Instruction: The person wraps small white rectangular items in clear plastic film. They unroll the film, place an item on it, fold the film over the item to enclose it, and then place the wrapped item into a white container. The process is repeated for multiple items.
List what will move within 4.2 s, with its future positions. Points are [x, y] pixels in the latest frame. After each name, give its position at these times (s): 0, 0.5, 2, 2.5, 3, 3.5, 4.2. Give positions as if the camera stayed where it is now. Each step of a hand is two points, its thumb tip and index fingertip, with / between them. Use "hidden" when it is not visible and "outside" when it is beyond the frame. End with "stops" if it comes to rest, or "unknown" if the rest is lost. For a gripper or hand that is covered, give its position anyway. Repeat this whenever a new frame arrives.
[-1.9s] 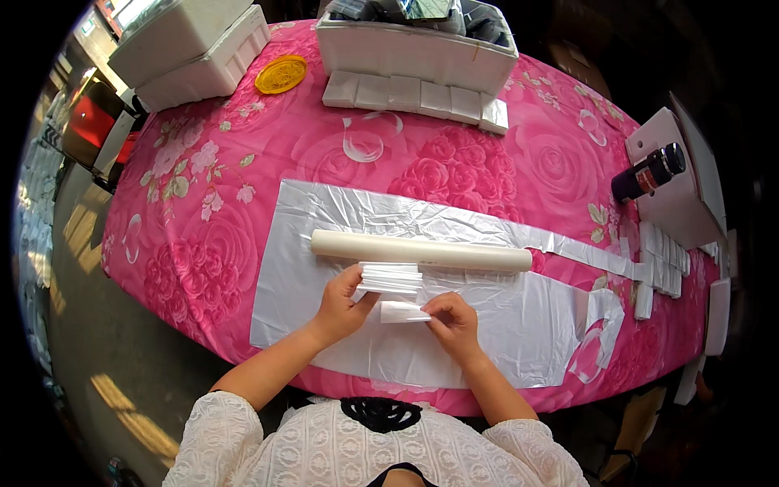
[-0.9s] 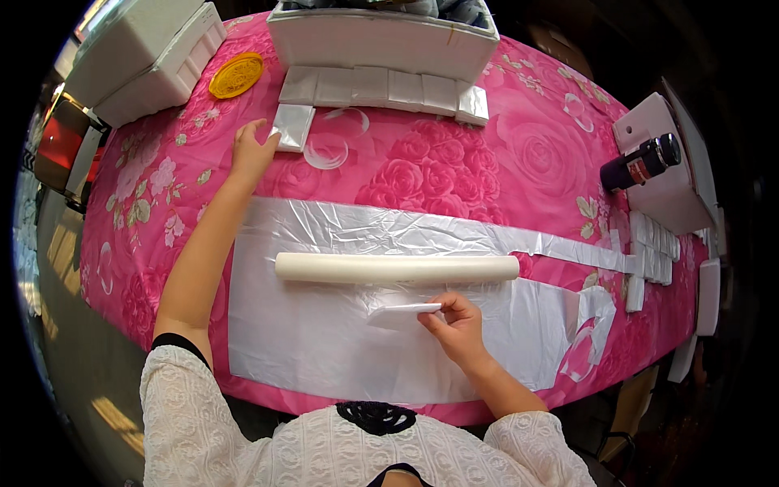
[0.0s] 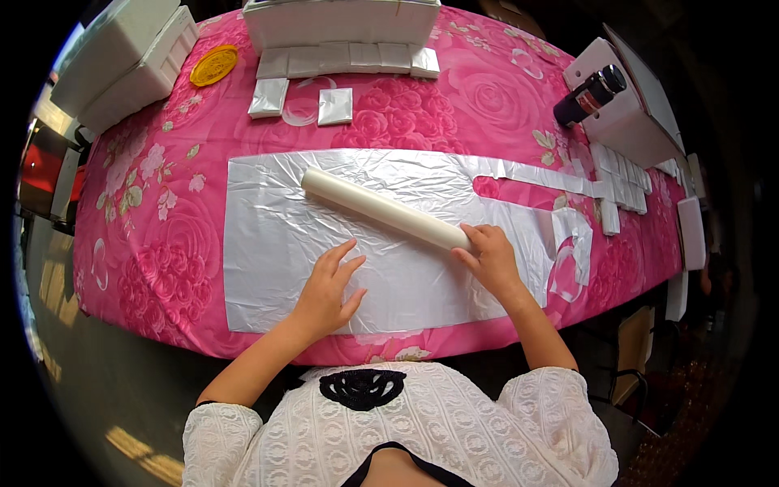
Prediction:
white plastic tube: [392, 213] [430, 255] [374, 251] [389, 262] [395, 282] [395, 272] [397, 276]
thin white plastic apron: [383, 241] [383, 241] [383, 241] [364, 240] [318, 242] [295, 242] [301, 257]
left hand: [361, 295]/[363, 257] [443, 308]/[450, 263] [194, 238]/[177, 221] [413, 304]/[407, 260] [262, 272]/[266, 272] [207, 267]/[208, 265] [376, 285]/[375, 247]
right hand: [456, 253]/[465, 227] [532, 235]/[542, 213] [559, 243]/[565, 231] [517, 262]/[526, 264] [411, 340]/[429, 329] [397, 355]/[417, 351] [394, 338]/[417, 335]

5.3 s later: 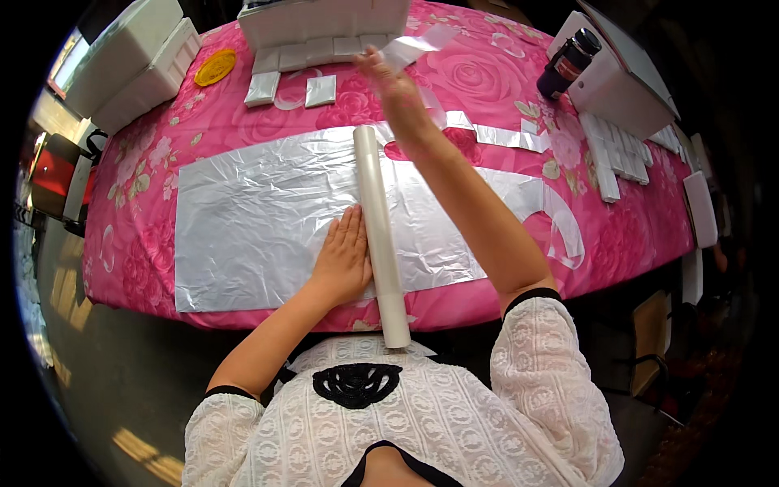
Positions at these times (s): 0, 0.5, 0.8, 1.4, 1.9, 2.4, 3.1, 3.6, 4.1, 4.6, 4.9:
white plastic tube: [381, 234] [381, 234] [386, 232] [245, 248] [201, 249] [237, 218] [282, 186] [300, 213] [309, 226] [313, 298] [315, 301]
thin white plastic apron: [286, 219] [287, 207] [293, 217] [246, 219] [211, 224] [254, 178] [295, 162] [309, 182] [315, 193] [333, 262] [330, 272]
left hand: [368, 257]/[364, 216] [374, 248]/[369, 210] [374, 253]/[367, 209] [194, 301]/[190, 276] [233, 335]/[197, 309] [247, 333]/[294, 295] [313, 308]/[301, 288] [279, 351]/[328, 344] [289, 279]/[313, 282] [305, 344]/[304, 342] [305, 344]/[304, 343]
right hand: [372, 53]/[367, 46] [201, 326]/[173, 277] [402, 256]/[386, 223] [234, 293]/[223, 271] [185, 264]/[174, 232] [206, 207]/[222, 188] [301, 271]/[293, 230] [304, 313]/[298, 286] [305, 313]/[317, 289] [290, 330]/[297, 312] [349, 204]/[355, 194]

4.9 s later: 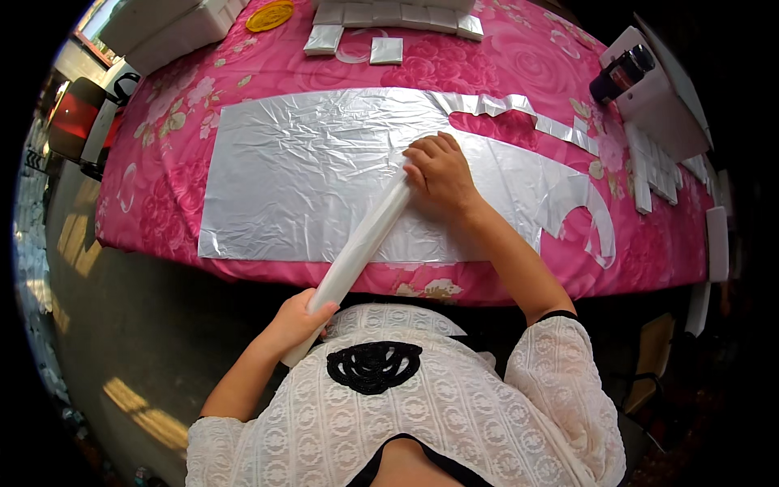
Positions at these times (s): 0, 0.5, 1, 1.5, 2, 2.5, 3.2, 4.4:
white plastic tube: [352, 262] [348, 266] [322, 300] [395, 225] [407, 209] [476, 166] [408, 160] [422, 114]
thin white plastic apron: [370, 234] [368, 232] [465, 172] [412, 178] [414, 171] [406, 191] [406, 191] [414, 172]
left hand: [336, 306]/[332, 306] [333, 310]/[333, 309] [281, 351]/[293, 339] [358, 245]/[368, 209] [395, 308]/[412, 252] [406, 319]/[422, 264] [400, 288]/[422, 260] [396, 201]/[391, 184]
right hand: [404, 166]/[410, 157] [409, 161]/[413, 169] [524, 119]/[524, 122] [452, 105]/[451, 107] [448, 91]/[450, 86] [487, 183]/[485, 155] [424, 169]/[408, 146] [425, 203]/[425, 204]

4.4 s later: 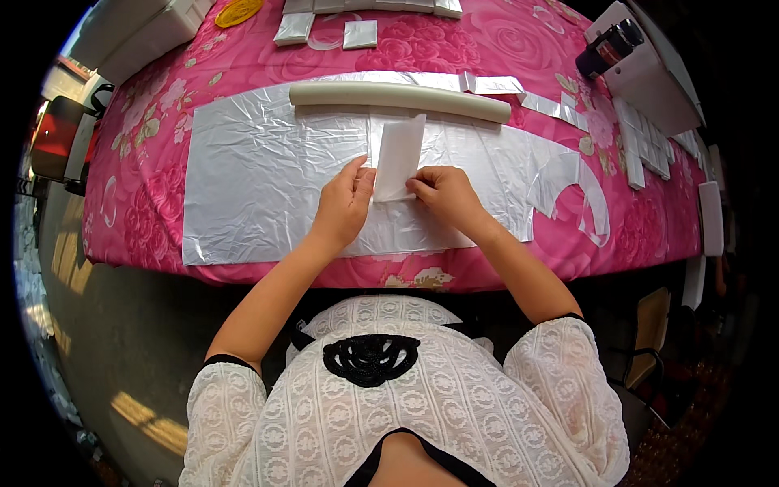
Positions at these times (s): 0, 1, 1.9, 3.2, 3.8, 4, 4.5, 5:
thin white plastic apron: [397, 158] [391, 158] [389, 173] [395, 171] [339, 209] [313, 254] [351, 50] [374, 34]
left hand: [379, 190]/[373, 172] [378, 203]/[381, 194] [375, 195]/[357, 159] [415, 215]/[383, 144] [314, 300]/[323, 297] [309, 290]/[319, 291] [311, 268]/[310, 245] [318, 281]/[318, 258]
right hand: [410, 189]/[411, 191] [416, 189]/[398, 161] [407, 176]/[409, 184] [416, 190]/[428, 177] [306, 248]/[303, 207] [289, 305]/[275, 273] [366, 48]/[363, 47] [394, 82]/[399, 67]

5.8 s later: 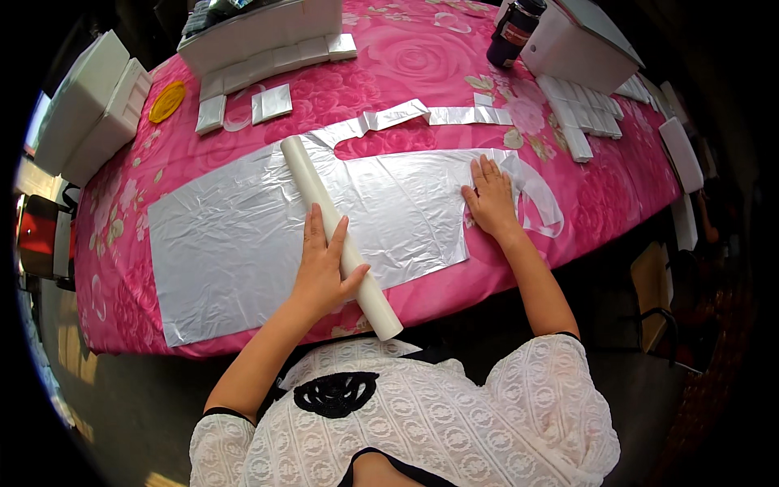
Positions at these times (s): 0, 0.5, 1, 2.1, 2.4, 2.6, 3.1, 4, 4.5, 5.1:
thin white plastic apron: [341, 231] [343, 231] [319, 232] [304, 234] [301, 236] [298, 236] [293, 238] [255, 241] stops
left hand: [363, 268]/[345, 218] [370, 270]/[362, 220] [313, 265]/[321, 265] [345, 267]/[342, 268] [357, 271]/[351, 275] [338, 269]/[343, 273] [335, 261]/[338, 265] [307, 256]/[305, 219] [344, 252]/[332, 212] [344, 255]/[331, 214]
right hand: [463, 189]/[475, 161] [524, 176]/[528, 177] [333, 322]/[323, 281] [558, 195]/[567, 189] [348, 288]/[350, 269] [381, 251]/[381, 247] [432, 280]/[450, 266] [379, 334]/[399, 321] [333, 209]/[362, 216] [471, 77]/[457, 75]

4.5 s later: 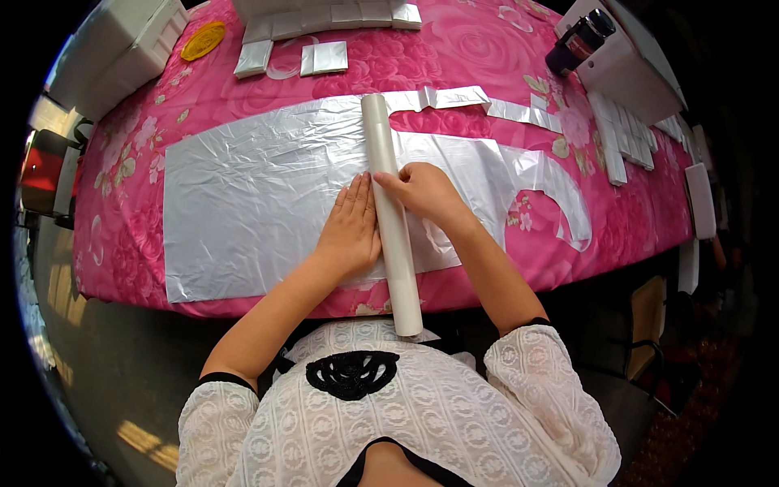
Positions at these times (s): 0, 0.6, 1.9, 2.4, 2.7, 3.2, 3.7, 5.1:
white plastic tube: [392, 212] [391, 209] [391, 209] [359, 214] [253, 233] [205, 239] [206, 225] [299, 193]
thin white plastic apron: [286, 198] [283, 199] [248, 199] [263, 202] [216, 217] [197, 217] [191, 192] [292, 164]
left hand: [377, 227]/[372, 183] [376, 229]/[369, 184] [384, 225]/[375, 183] [302, 217]/[295, 173] [205, 293]/[204, 268] [228, 323]/[210, 309] [229, 354]/[251, 309] [296, 302]/[352, 296]
right hand: [375, 180]/[401, 192] [526, 76]/[513, 71] [242, 288]/[213, 256] [343, 246]/[322, 226] [237, 282]/[231, 273] [196, 253]/[177, 232] [171, 231]/[190, 183] [308, 300]/[306, 274]

